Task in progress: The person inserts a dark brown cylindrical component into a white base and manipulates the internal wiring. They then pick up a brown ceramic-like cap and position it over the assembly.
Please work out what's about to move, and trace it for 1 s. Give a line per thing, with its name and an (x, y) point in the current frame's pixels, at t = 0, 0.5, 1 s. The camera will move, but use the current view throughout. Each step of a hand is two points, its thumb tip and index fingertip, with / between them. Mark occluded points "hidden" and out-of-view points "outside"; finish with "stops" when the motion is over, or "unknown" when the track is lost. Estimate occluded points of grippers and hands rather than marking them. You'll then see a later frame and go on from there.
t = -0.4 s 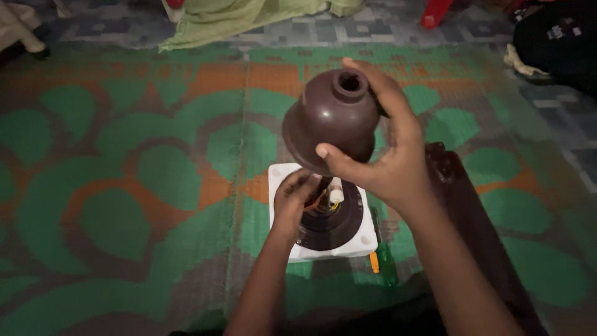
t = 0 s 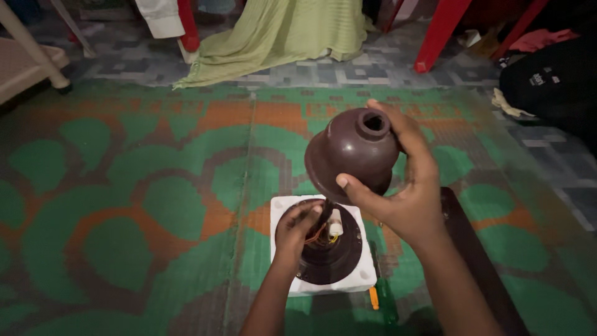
right hand: (338, 180)/(374, 106) (330, 173)/(360, 106) (333, 179)/(368, 111)

